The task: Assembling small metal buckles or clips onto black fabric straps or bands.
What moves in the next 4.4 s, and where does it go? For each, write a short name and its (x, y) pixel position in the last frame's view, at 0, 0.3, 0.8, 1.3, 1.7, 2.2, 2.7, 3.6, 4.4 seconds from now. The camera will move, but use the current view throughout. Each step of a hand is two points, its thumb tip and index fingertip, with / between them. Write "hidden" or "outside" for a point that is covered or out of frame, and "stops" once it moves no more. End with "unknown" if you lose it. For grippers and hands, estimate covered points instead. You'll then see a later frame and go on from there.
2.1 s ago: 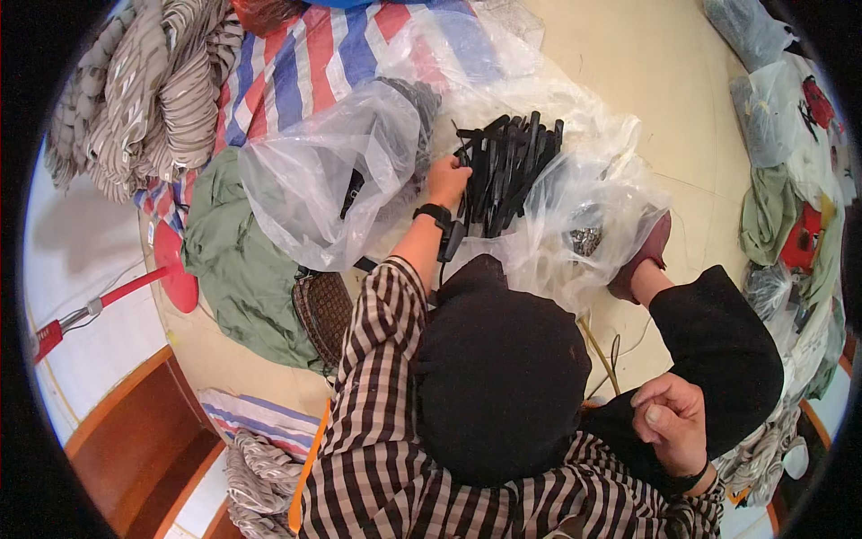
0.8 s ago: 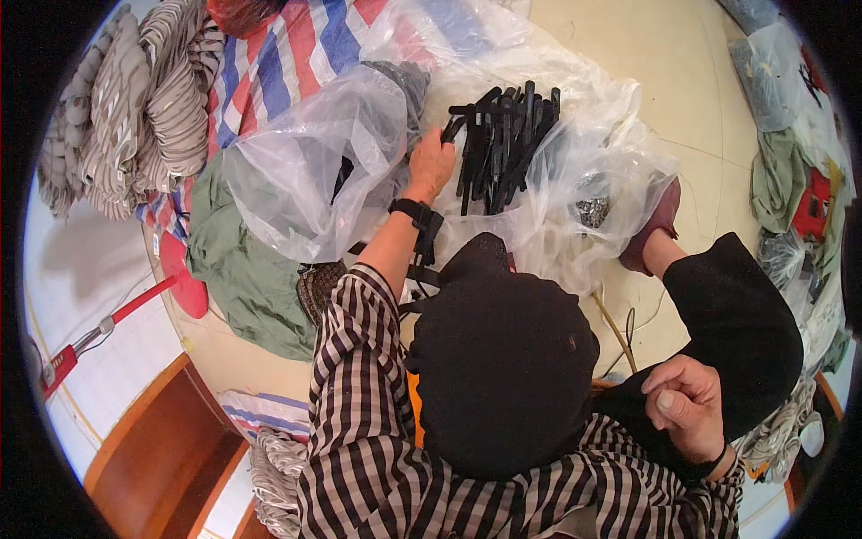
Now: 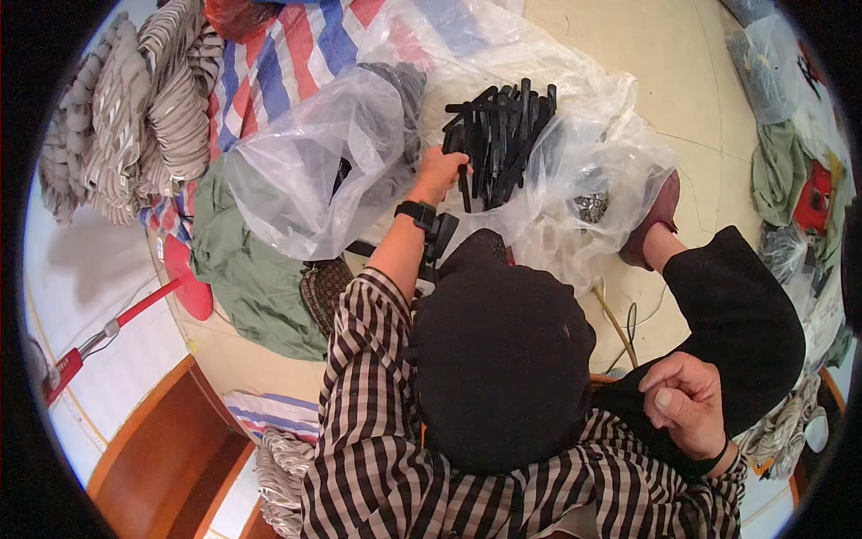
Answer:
bunch of black straps: (455, 146) (449, 133) (506, 274) (612, 517) outside outside (608, 525) (622, 531) (610, 536)
black fabric strap: hidden hidden (644, 231) (679, 495) (684, 506) (620, 537) (635, 518) (646, 524) (632, 528)
small metal buckle: hidden hidden hidden hidden hidden hidden (671, 484) (638, 523) (679, 502)
left hand: (464, 159)/(463, 159) (463, 128)/(469, 134) (587, 274)/(596, 274) (637, 523)/(645, 497) outside/(617, 515) outside/(621, 522) (623, 520)/(619, 514) (643, 518)/(623, 522) (621, 534)/(623, 522)
right hand: (663, 393)/(647, 384) (656, 395)/(643, 386) (678, 385)/(649, 371) (724, 481)/(707, 476) (751, 486)/(741, 485) (666, 531)/(659, 526) (740, 473)/(691, 465) (634, 532)/(659, 518) (678, 505)/(687, 497)

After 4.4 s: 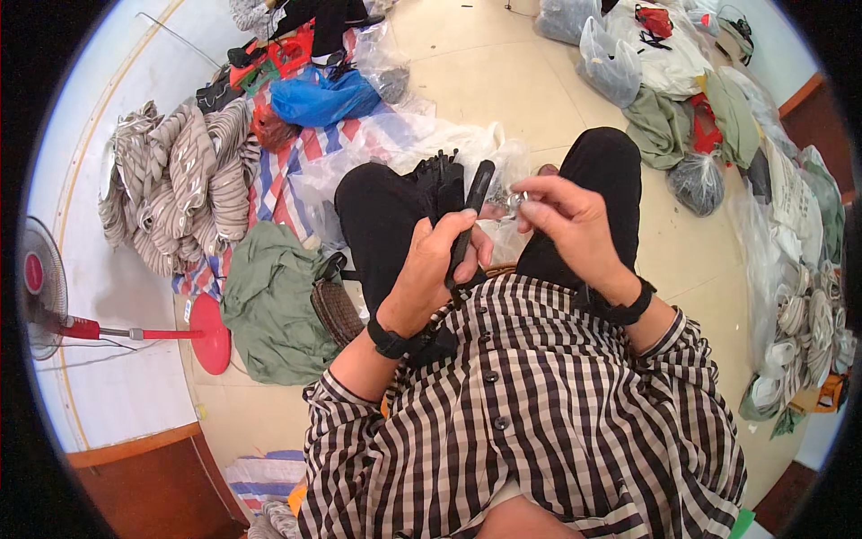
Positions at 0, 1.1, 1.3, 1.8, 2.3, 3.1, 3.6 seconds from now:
bunch of black straps: (450, 209) (455, 232) (456, 234) (457, 232) (458, 232) (435, 224) (425, 233)
black fabric strap: (471, 209) (502, 235) (504, 240) (513, 245) (519, 245) (516, 249) (516, 252)
small metal buckle: (515, 199) (519, 213) (519, 223) (521, 240) (518, 247) stops
left hand: (478, 229)/(489, 240) (493, 240)/(506, 249) (496, 245)/(508, 254) (497, 248)/(509, 263) (500, 246)/(509, 259) (472, 236)/(480, 244) (474, 240)/(477, 257)
right hand: (527, 210)/(516, 193) (535, 210)/(511, 201) (530, 224)/(509, 212) (528, 249)/(515, 228) (529, 256)/(517, 239) (526, 256)/(516, 231) (514, 265)/(506, 235)

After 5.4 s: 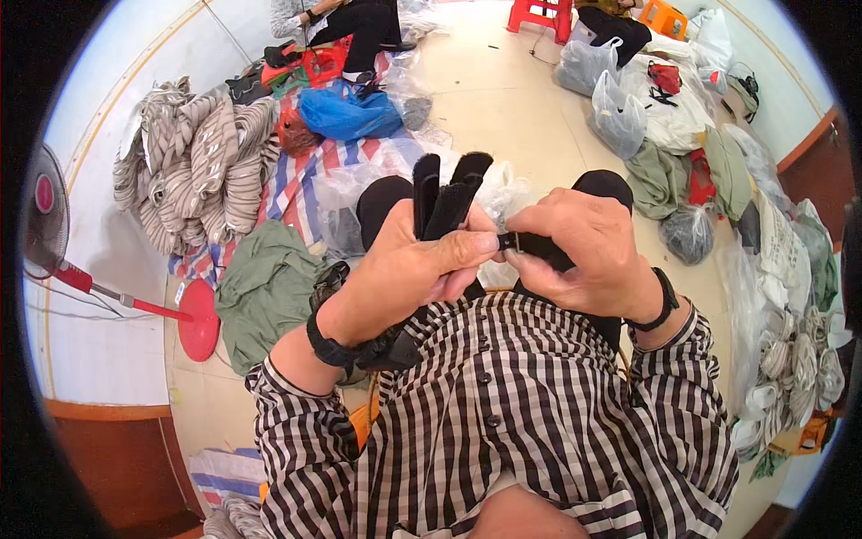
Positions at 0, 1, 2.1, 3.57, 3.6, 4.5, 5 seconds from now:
bunch of black straps: (442, 205) (445, 251) (454, 239) (466, 229) (464, 226) (466, 215) (462, 235)
black fabric strap: (528, 243) (528, 282) (520, 279) (529, 263) (528, 262) (532, 267) (534, 281)
small metal buckle: (516, 241) (524, 282) (512, 281) (522, 263) (522, 263) (521, 265) (523, 280)
left hand: (498, 236)/(493, 249) (494, 282)/(494, 274) (487, 277)/(486, 282) (504, 260)/(499, 263) (505, 260)/(500, 265) (515, 261)/(503, 257) (504, 277)/(496, 281)
right hand: (525, 249)/(520, 225) (523, 295)/(522, 263) (519, 292)/(510, 260) (519, 280)/(519, 248) (519, 280)/(520, 249) (520, 282)/(523, 252) (521, 302)/(527, 266)

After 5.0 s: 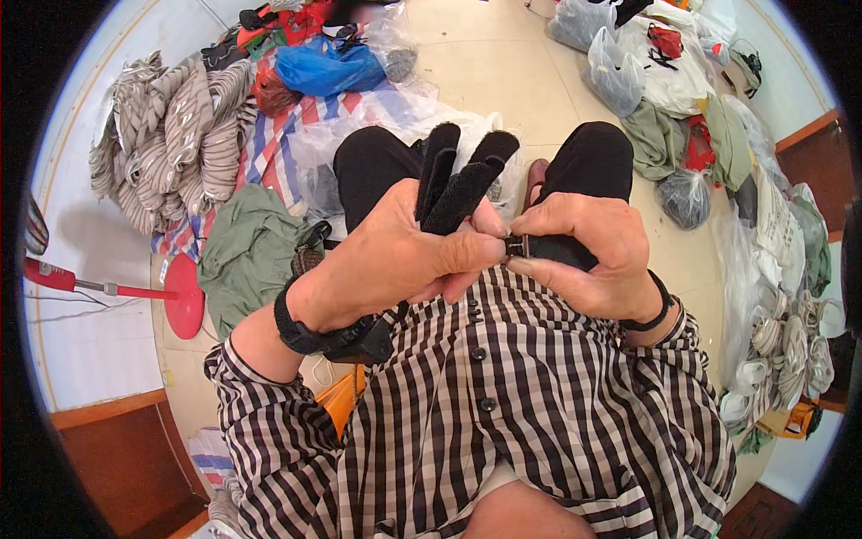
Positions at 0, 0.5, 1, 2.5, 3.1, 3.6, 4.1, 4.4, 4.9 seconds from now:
bunch of black straps: (450, 191) (454, 189) (476, 204) (414, 156) (430, 183) (442, 182) (440, 168) (442, 171) (446, 199)
black fabric strap: (537, 247) (530, 250) (523, 224) (503, 187) (481, 158) (493, 164) (493, 165) (493, 169) (485, 162)
small metal buckle: (524, 245) (514, 249) (499, 240) (501, 189) (479, 170) (491, 168) (492, 163) (493, 166) (492, 170)
left hand: (502, 242)/(491, 245) (501, 245)/(490, 234) (481, 232)/(477, 235) (468, 170)/(473, 171) (482, 182)/(476, 180) (490, 180)/(490, 175) (498, 170)/(491, 162) (496, 174)/(489, 166) (492, 191)/(488, 181)
right hand: (520, 269)/(528, 228) (516, 266)/(518, 231) (519, 240)/(512, 223) (516, 189)/(499, 181) (522, 155)/(509, 143) (514, 159)/(511, 173) (510, 164)/(515, 179) (511, 171)/(514, 188) (510, 158)/(499, 156)

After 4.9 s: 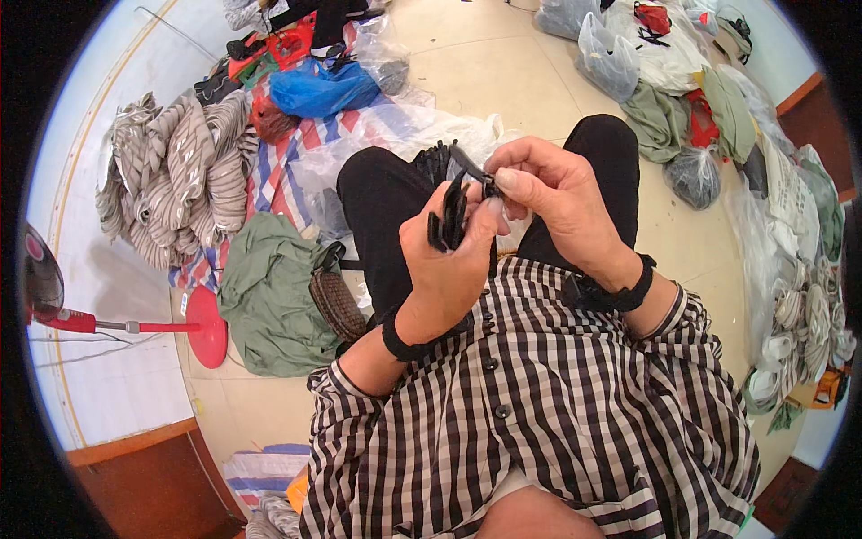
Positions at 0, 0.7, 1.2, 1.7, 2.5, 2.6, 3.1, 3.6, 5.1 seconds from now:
bunch of black straps: (448, 220) (446, 238) (437, 201) (338, 120) (394, 273) (392, 277) (371, 298) (334, 270) (397, 208)
black fabric strap: (482, 179) (492, 213) (472, 185) (383, 106) (382, 261) (379, 266) (374, 248) (374, 248) hidden
small metal buckle: (490, 186) (496, 223) (473, 198) (383, 103) hidden hidden hidden hidden hidden
left hand: (493, 207)/(489, 196) (493, 242)/(490, 230) (472, 217)/(468, 205) (380, 120)/(385, 132) (396, 279)/(396, 282) (395, 282)/(394, 285) (384, 297)/(385, 299) (337, 269)/(349, 263) (434, 241)/(455, 265)
right hand: (506, 173)/(496, 171) (503, 201)/(501, 200) (480, 169)/(483, 162) (475, 123)/(477, 132) (526, 222)/(526, 219) (536, 231)/(537, 228) (528, 262)/(532, 260) (502, 211)/(498, 212) (492, 232)/(473, 218)

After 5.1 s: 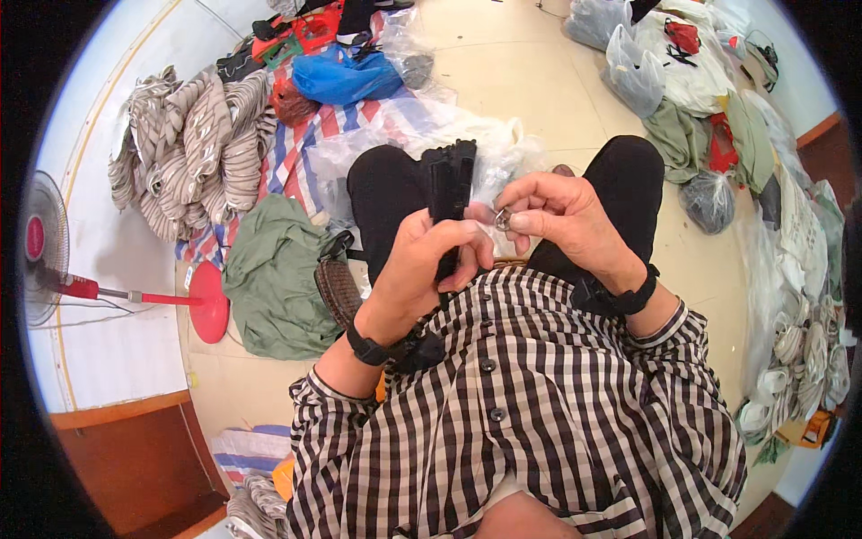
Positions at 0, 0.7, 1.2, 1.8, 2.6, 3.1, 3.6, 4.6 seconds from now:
bunch of black straps: (448, 195) (462, 218) (467, 216) (475, 216) (489, 214) (491, 211) (465, 206) (440, 202)
black fabric strap: hidden (496, 210) (507, 217) (511, 230) (525, 231) (520, 227) (533, 246) (526, 251)
small metal buckle: (504, 220) (543, 205) (541, 192) (536, 205) (522, 238) (524, 242) (525, 246) (526, 249)
left hand: (475, 223)/(487, 242) (486, 225)/(505, 235) (485, 228)/(494, 235) (493, 233)/(505, 247) (510, 231)/(523, 244) (516, 234)/(530, 250) (500, 234)/(499, 248) (485, 241)/(493, 255)
right hand: (514, 221)/(500, 209) (551, 215)/(540, 193) (550, 199)/(542, 177) (544, 207)/(529, 194) (531, 242)/(525, 223) (531, 241)/(519, 220) (534, 252)/(519, 233) (530, 263)/(523, 235)

